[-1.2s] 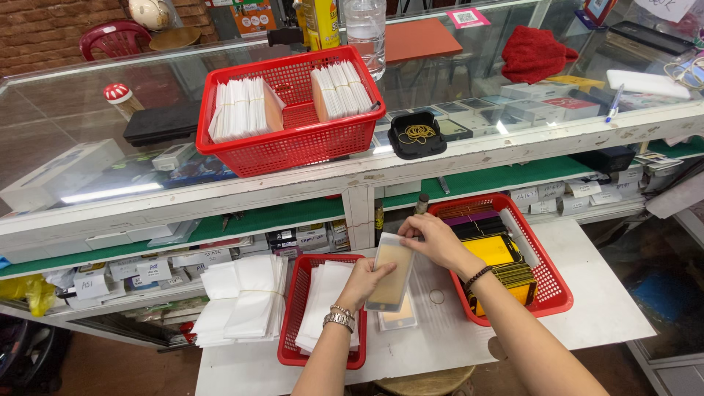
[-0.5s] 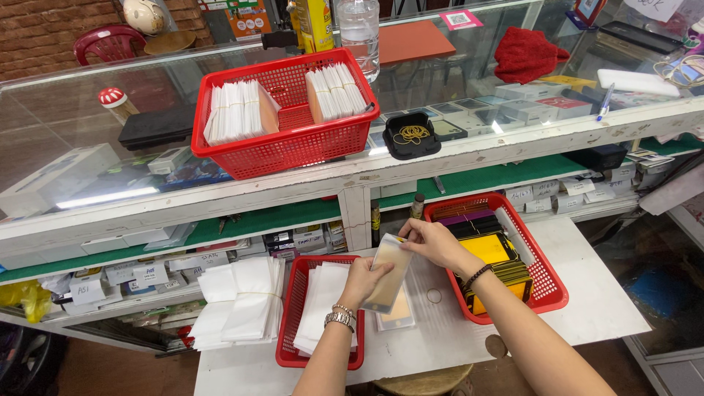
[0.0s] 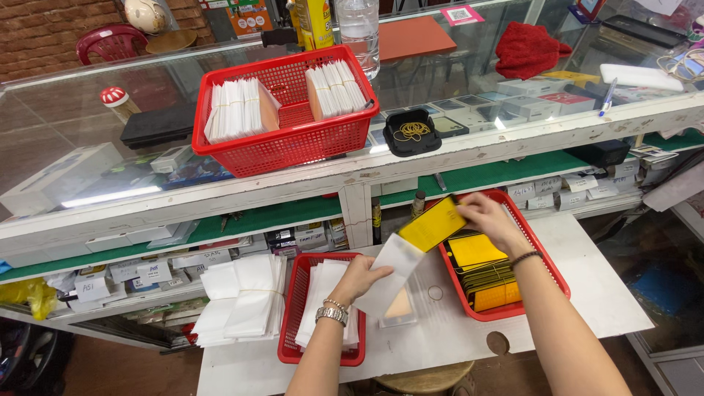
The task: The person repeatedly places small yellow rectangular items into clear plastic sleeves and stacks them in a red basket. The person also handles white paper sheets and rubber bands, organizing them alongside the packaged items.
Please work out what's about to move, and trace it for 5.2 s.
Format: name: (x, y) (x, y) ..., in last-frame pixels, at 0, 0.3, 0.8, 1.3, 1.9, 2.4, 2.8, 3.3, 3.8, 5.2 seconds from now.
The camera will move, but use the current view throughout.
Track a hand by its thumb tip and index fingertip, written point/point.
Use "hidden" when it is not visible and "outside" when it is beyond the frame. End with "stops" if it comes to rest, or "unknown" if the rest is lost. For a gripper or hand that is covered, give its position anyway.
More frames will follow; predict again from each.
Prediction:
translucent white sleeve: (391, 275) (338, 284) (329, 296) (329, 296) (329, 296) (329, 296) hidden hidden hidden hidden
yellow phone screen panel: (431, 224) (483, 240) (481, 245) (481, 245) (481, 245) (481, 245) hidden hidden hidden hidden
translucent white sleeve: (397, 301) (397, 301) (397, 301) (397, 266) (391, 267) (396, 274) (346, 275) (337, 294) (326, 297) (326, 297)
yellow phone screen panel: (397, 303) (397, 303) (397, 303) (398, 271) (391, 271) (395, 278) (482, 223) (483, 248) stops
translucent white sleeve: hidden hidden hidden (394, 298) (394, 298) (394, 298) (394, 298) (394, 298) (394, 282) (400, 285)
yellow phone screen panel: hidden hidden hidden (393, 300) (393, 300) (393, 300) (393, 300) (393, 300) (396, 286) (433, 245)
left hand: (389, 271)/(387, 275) (339, 279)/(322, 263) (360, 266)/(341, 243) (373, 262)/(353, 248) (395, 261)/(397, 264) (402, 271)/(400, 275) (349, 271)/(346, 268) (345, 273)/(321, 246) (366, 267)/(348, 246) (407, 282)/(405, 280)
right hand: (461, 208)/(461, 206) (495, 232)/(520, 217) (396, 275)/(403, 255) (407, 262)/(410, 265) (401, 234)/(404, 230) (409, 247)/(409, 242) (511, 210)/(518, 203) (437, 236)/(441, 222) (398, 273)/(406, 270) (453, 225)/(456, 221)

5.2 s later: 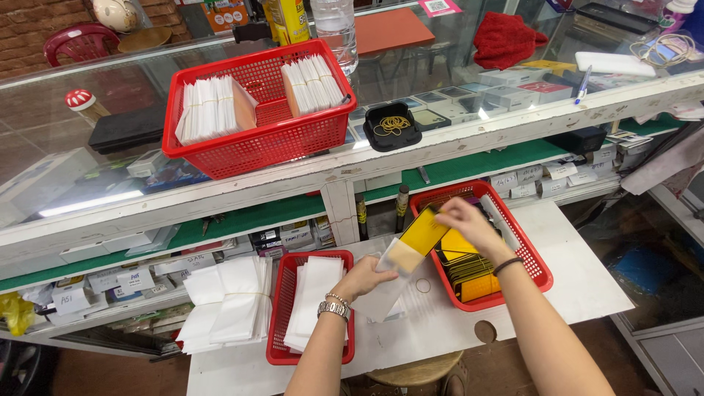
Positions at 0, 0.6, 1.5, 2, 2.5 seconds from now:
translucent white sleeve: (387, 280) (326, 293) (318, 293) stops
yellow phone screen panel: (418, 239) (466, 234) stops
translucent white sleeve: hidden (378, 286) (372, 258) (374, 266) (382, 274)
yellow phone screen panel: hidden (378, 288) (374, 263) (374, 269) (385, 266)
left hand: (395, 276)/(393, 274) (332, 286)/(299, 255) (377, 254)/(382, 254) (382, 259)/(383, 263) (386, 274)/(386, 275)
right hand: (439, 217)/(442, 213) (445, 230)/(451, 214) (388, 236)/(394, 221) (383, 239)/(385, 233) (398, 235)/(398, 231)

